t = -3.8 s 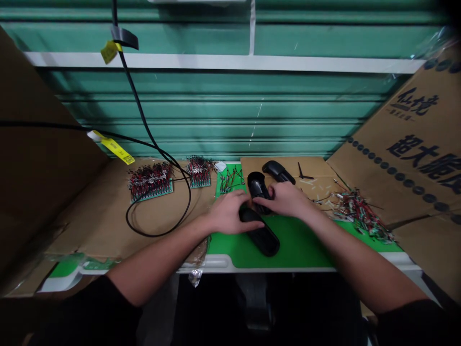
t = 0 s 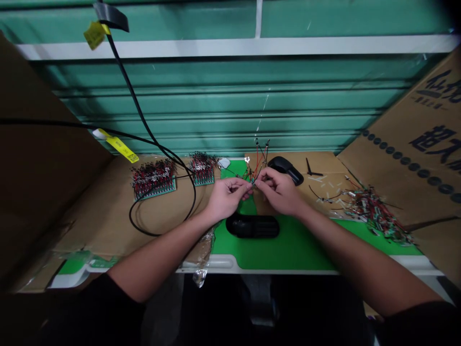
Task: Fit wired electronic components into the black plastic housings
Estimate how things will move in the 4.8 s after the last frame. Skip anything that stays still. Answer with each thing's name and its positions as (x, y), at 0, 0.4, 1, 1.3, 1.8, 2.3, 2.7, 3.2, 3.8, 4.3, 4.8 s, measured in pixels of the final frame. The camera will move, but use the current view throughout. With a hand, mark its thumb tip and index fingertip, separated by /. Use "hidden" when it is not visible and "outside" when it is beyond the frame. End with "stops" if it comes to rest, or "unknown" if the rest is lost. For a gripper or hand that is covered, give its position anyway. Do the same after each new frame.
small bunch of wired components: (254, 172) (254, 173) (257, 176) (257, 176) (256, 176) (244, 173) (238, 174) (245, 175) (244, 171) (246, 172) (241, 176)
small circuit board with red and black wires: hidden hidden hidden hidden hidden (257, 182) (258, 182) (255, 184) (252, 183) (254, 182) (248, 206)
left hand: (256, 186)/(253, 189) (258, 188)/(254, 192) (258, 190)/(253, 192) (257, 191)/(252, 192) (255, 192)/(250, 197) (244, 175)/(240, 179) (235, 169)/(232, 172) (246, 178)/(242, 182) (240, 173)/(236, 177) (246, 177)/(240, 181) (233, 182)/(232, 186)
right hand: (257, 182)/(259, 186) (259, 184)/(261, 187) (258, 188)/(262, 192) (257, 187)/(261, 191) (256, 189)/(260, 191) (259, 192)/(262, 192) (260, 191)/(264, 191) (259, 200)/(263, 201) (255, 189)/(249, 192) (258, 187)/(254, 191) (276, 197)/(277, 195)

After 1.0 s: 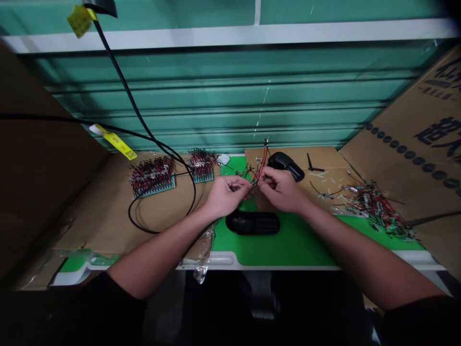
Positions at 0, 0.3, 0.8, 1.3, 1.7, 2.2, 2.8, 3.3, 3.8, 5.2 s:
small bunch of wired components: (256, 172) (257, 172) (256, 173) (243, 169) (238, 171) (245, 171) (243, 167) (246, 168) (241, 172) (244, 170)
small circuit board with red and black wires: hidden hidden hidden (257, 179) (258, 179) (255, 180) (252, 179) (253, 179) (248, 203) (251, 184)
left hand: (258, 186)/(253, 188) (257, 187)/(252, 189) (255, 188)/(250, 194) (244, 172)/(240, 175) (234, 165)/(231, 168) (246, 175)/(242, 179) (239, 170)/(236, 173) (246, 174)/(240, 177) (232, 179)/(231, 182) (253, 181)/(249, 188)
right hand: (258, 185)/(262, 188) (257, 183)/(261, 187) (256, 185)/(260, 188) (259, 189)/(262, 188) (260, 188)/(264, 187) (259, 197)/(263, 197) (255, 186)/(249, 189) (258, 183)/(253, 188) (277, 194)/(277, 191) (248, 191)/(257, 188)

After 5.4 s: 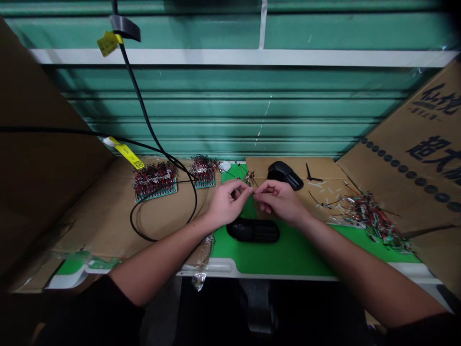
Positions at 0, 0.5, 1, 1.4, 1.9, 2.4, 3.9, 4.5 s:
black plastic housing: (253, 231) (253, 231) (253, 231) (253, 231) (253, 231) (253, 231) (255, 230) (249, 207)
small circuit board with red and black wires: (253, 191) (257, 189) (257, 187) (253, 191) (256, 186) (255, 188) (258, 186) (262, 185)
left hand: (254, 188)/(251, 195) (255, 185)/(248, 190) (254, 181)/(247, 197) (256, 184)/(252, 187) (255, 181)/(249, 189) (252, 182)/(247, 186) (240, 257)/(250, 218) (246, 205)/(252, 192)
right hand: (249, 197)/(258, 195) (257, 188)/(263, 187) (257, 187)/(262, 186) (250, 195)/(255, 194) (260, 183)/(265, 182) (258, 187)/(266, 184) (259, 189)/(267, 190) (260, 192)/(262, 183)

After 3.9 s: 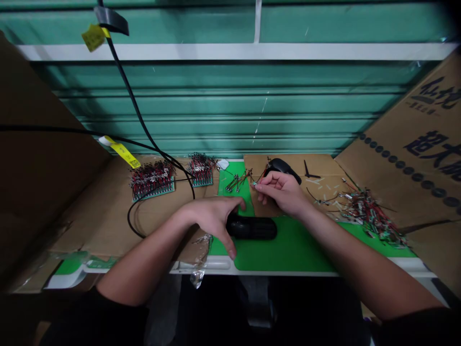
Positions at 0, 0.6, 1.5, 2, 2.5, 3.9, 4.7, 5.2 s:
black plastic housing: (252, 228) (246, 205) stops
small circuit board with red and black wires: (254, 184) (258, 183) (269, 192) (269, 194) (269, 196) (269, 200) (269, 207) (269, 209)
left hand: (237, 255)/(247, 216) (242, 203)/(249, 190) (238, 174)/(257, 186) unknown
right hand: (255, 187)/(263, 188) (256, 190)/(259, 181) (253, 200)/(254, 193) (253, 201)/(253, 193) (252, 205)/(249, 195) (258, 200)/(249, 195) (252, 197)/(256, 193) (250, 202)/(252, 195)

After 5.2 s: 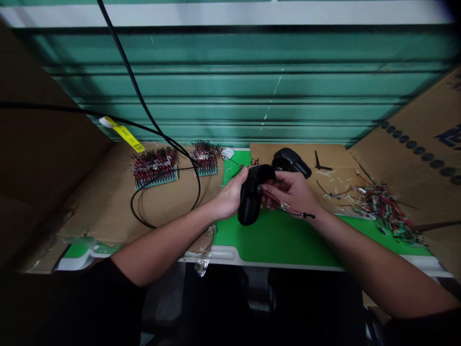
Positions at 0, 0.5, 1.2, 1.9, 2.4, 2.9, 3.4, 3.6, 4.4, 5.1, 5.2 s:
black plastic housing: (251, 195) (252, 196) (252, 195) (245, 180) (246, 179) (244, 179) (246, 177) (244, 178) (251, 195) (253, 202) (251, 201)
small circuit board with red and black wires: (278, 201) (275, 201) (274, 203) (266, 175) (261, 180) (266, 178) (267, 185) (265, 185) (262, 190) (265, 196) (264, 195)
left hand: (247, 164)/(270, 179) (248, 164)/(269, 180) (247, 163)/(268, 180) (234, 154)/(252, 167) (240, 157)/(242, 165) (251, 166)/(243, 164) (254, 187)/(246, 168) (254, 179)/(242, 166) (254, 188)/(253, 173) (258, 183)/(259, 179) (258, 183)/(258, 179)
right hand: (257, 193)/(259, 185) (259, 197)/(261, 190) (258, 195)/(263, 191) (272, 186)/(272, 173) (268, 187)/(263, 184) (274, 178)/(271, 176) (276, 181)/(270, 181) (272, 188)/(267, 187) (264, 182)/(266, 190) (265, 186)/(260, 184) (266, 185)/(262, 185)

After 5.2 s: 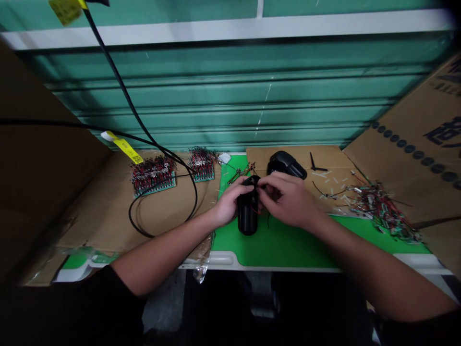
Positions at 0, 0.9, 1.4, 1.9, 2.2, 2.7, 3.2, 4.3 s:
black plastic housing: (248, 206) (245, 198) (241, 197) (243, 196) (251, 206) (253, 208) (254, 210) hidden
small circuit board with red and black wires: (260, 199) (253, 194) (250, 194) (257, 193) (266, 191) (265, 191) (262, 191) (259, 191)
left hand: (253, 187)/(254, 183) (252, 176)/(250, 182) (249, 185)/(250, 183) (247, 197)/(249, 181) (258, 210)/(257, 186) (257, 206)/(259, 188) (256, 196)/(262, 188) unknown
right hand: (261, 190)/(257, 189) (254, 209)/(253, 199) (258, 209)/(252, 208) (263, 196)/(259, 194) (261, 190)/(259, 191) (261, 188)/(258, 190) (261, 187)/(258, 185) (261, 190)/(255, 191)

